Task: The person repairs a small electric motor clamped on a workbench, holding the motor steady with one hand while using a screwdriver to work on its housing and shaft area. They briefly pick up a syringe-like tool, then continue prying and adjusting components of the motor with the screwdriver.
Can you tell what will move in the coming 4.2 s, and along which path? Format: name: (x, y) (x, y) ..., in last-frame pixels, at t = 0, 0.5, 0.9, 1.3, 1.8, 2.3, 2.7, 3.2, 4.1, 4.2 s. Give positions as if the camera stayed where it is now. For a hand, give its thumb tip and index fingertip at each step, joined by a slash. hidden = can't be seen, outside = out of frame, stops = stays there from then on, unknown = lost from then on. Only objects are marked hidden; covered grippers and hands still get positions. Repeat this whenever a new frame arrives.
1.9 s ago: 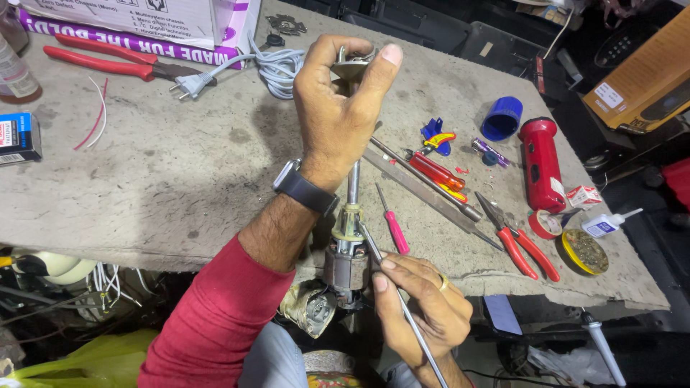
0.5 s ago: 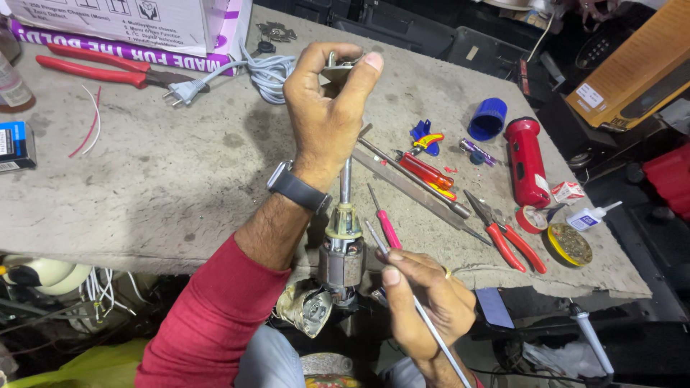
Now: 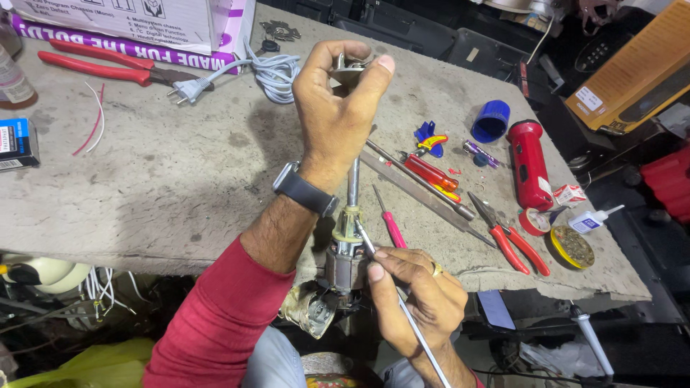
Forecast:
long steel screwdriver shaft: (405, 310) (390, 315) (384, 311) (386, 310) (388, 311) (415, 310) (400, 306) (407, 308) (401, 304) (400, 304)
left hand: (385, 60)/(366, 51) (364, 46)/(352, 65) (371, 53)/(364, 80) (367, 47)/(348, 70) (367, 56)/(355, 74) (343, 40)/(344, 69) (351, 39)/(349, 77) (354, 40)/(347, 75) (366, 49)/(352, 76) (364, 52)/(352, 75)
right hand: (378, 263)/(385, 259) (378, 286)/(383, 268) (356, 279)/(378, 267) (361, 277)/(378, 265) (356, 279)/(376, 268) (393, 276)/(398, 259) (378, 273)/(383, 258) (385, 273)/(389, 258) (380, 269)/(383, 256) (379, 270)/(383, 256)

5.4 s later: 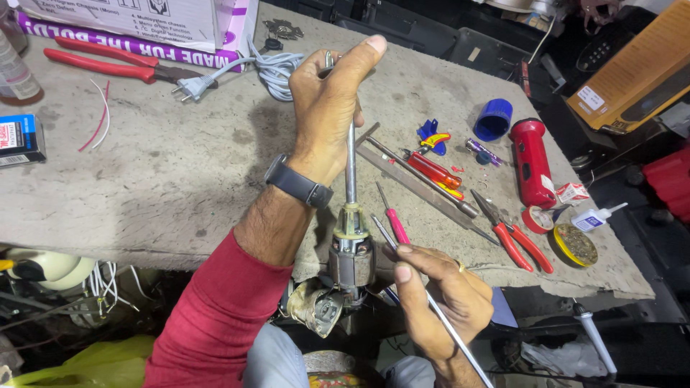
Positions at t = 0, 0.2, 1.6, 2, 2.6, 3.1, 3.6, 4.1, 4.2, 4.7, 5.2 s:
long steel screwdriver shaft: (433, 304) (417, 303) (411, 299) (424, 297) (409, 304) (411, 297) (409, 304) (404, 296) (404, 297) (419, 306) (401, 299)
left hand: (372, 44)/(360, 71) (373, 44)/(357, 69) (370, 49)/(357, 66) (367, 46)/(356, 64) (363, 50)/(347, 61) (361, 47)/(345, 60) (364, 48)/(342, 57) (361, 49)/(341, 57) (360, 49)/(338, 56) (358, 42)/(338, 55) (356, 43)/(330, 59)
right hand: (397, 264)/(401, 251) (385, 263)/(388, 251) (381, 259)/(383, 249) (385, 256)/(386, 246) (381, 262)/(385, 252) (379, 255)/(381, 246) (384, 265)/(388, 254) (376, 256)/(380, 247) (375, 255)/(379, 248) (393, 265)/(395, 256) (373, 258)/(377, 249)

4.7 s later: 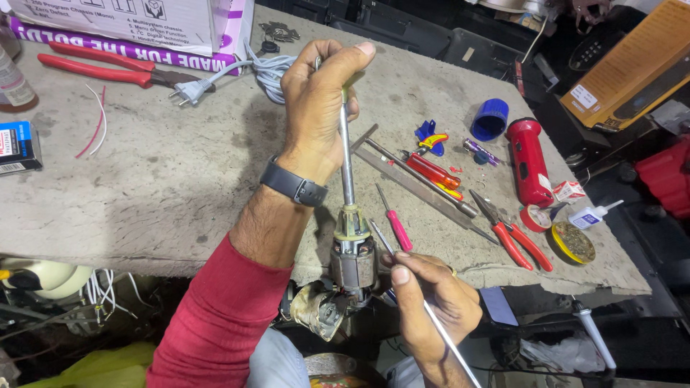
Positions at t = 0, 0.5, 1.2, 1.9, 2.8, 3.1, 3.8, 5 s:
long steel screwdriver shaft: (427, 307) (410, 301) (432, 311) (416, 297) (444, 305) (421, 304) (418, 302) (401, 300)
left hand: (363, 48)/(343, 60) (361, 49)/(335, 64) (363, 42)/(343, 59) (366, 42)/(352, 63) (341, 46)/(344, 64) (355, 45)/(353, 67) (371, 50)/(346, 58) (367, 42)/(354, 58)
right hand: (400, 267)/(401, 258) (380, 260)/(384, 252) (404, 275)/(408, 259) (387, 262)/(390, 251) (405, 267)/(408, 254) (389, 265)/(395, 253) (389, 264)/(394, 253) (377, 261)/(385, 255)

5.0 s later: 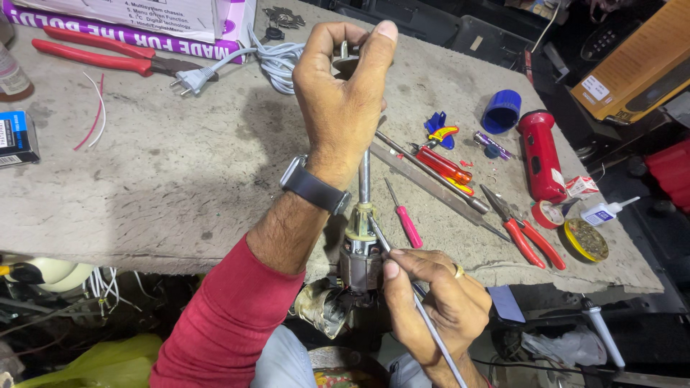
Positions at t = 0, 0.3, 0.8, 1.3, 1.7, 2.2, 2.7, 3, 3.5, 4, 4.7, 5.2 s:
long steel screwdriver shaft: (418, 304) (430, 307) (434, 317) (427, 305) (424, 303) (419, 306) (436, 318) (398, 308) (409, 308) (438, 316) (431, 315) (445, 303)
left hand: (388, 29)/(371, 47) (387, 32)/(370, 46) (381, 35)/(358, 26) (384, 38)/(362, 29) (384, 44)/(360, 18) (392, 36)/(373, 25) (398, 39)/(379, 36) (392, 39)/(362, 22) (374, 40)/(360, 53) (378, 44)/(360, 52) (363, 46)/(344, 51) unknown
right hand: (393, 263)/(401, 257) (396, 261)/(402, 255) (406, 278)/(413, 267) (402, 265)/(406, 255) (398, 267)/(405, 258) (394, 262)/(399, 257) (423, 288)/(433, 268) (357, 286)/(395, 268) (361, 283)/(399, 264) (408, 276)/(416, 259) (391, 265)/(400, 252) (418, 281)/(432, 264)

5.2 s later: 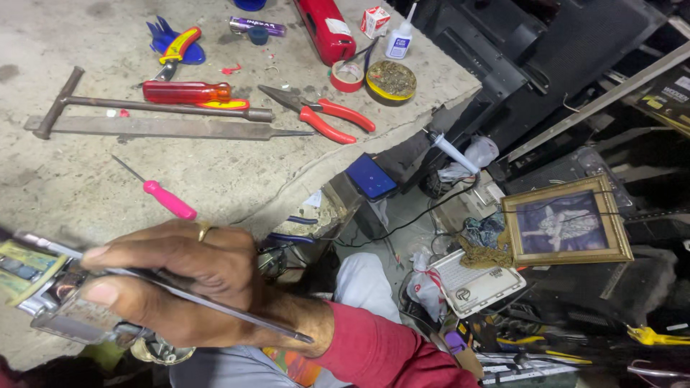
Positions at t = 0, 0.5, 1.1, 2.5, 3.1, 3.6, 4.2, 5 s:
electric motor assembly with long metal shaft: (37, 257) (65, 245) (4, 250) (3, 251) (8, 245) (1, 247) (13, 247) (1, 247)
long steel screwdriver shaft: (172, 289) (262, 246) (156, 293) (183, 268) (168, 183) (152, 177) (184, 196) (175, 204)
right hand: (102, 298)/(107, 266) (204, 236)/(201, 209) (83, 276)/(75, 254) (104, 257)/(94, 242) (113, 217)/(99, 206) (99, 220)/(87, 212) (124, 221)/(111, 209) (110, 230)/(97, 217)

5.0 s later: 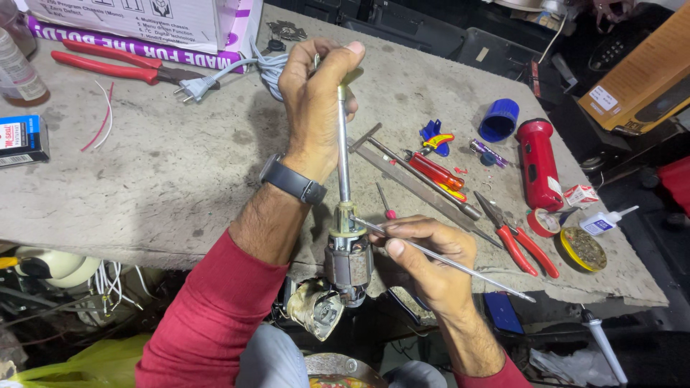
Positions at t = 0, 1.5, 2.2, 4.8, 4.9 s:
long steel screwdriver shaft: (442, 259) (439, 265) (443, 268) outside (549, 372)
right hand: (391, 246)/(392, 234) (388, 248)/(388, 236) (399, 251)/(400, 237) outside/(570, 355) (543, 366)/(549, 334)

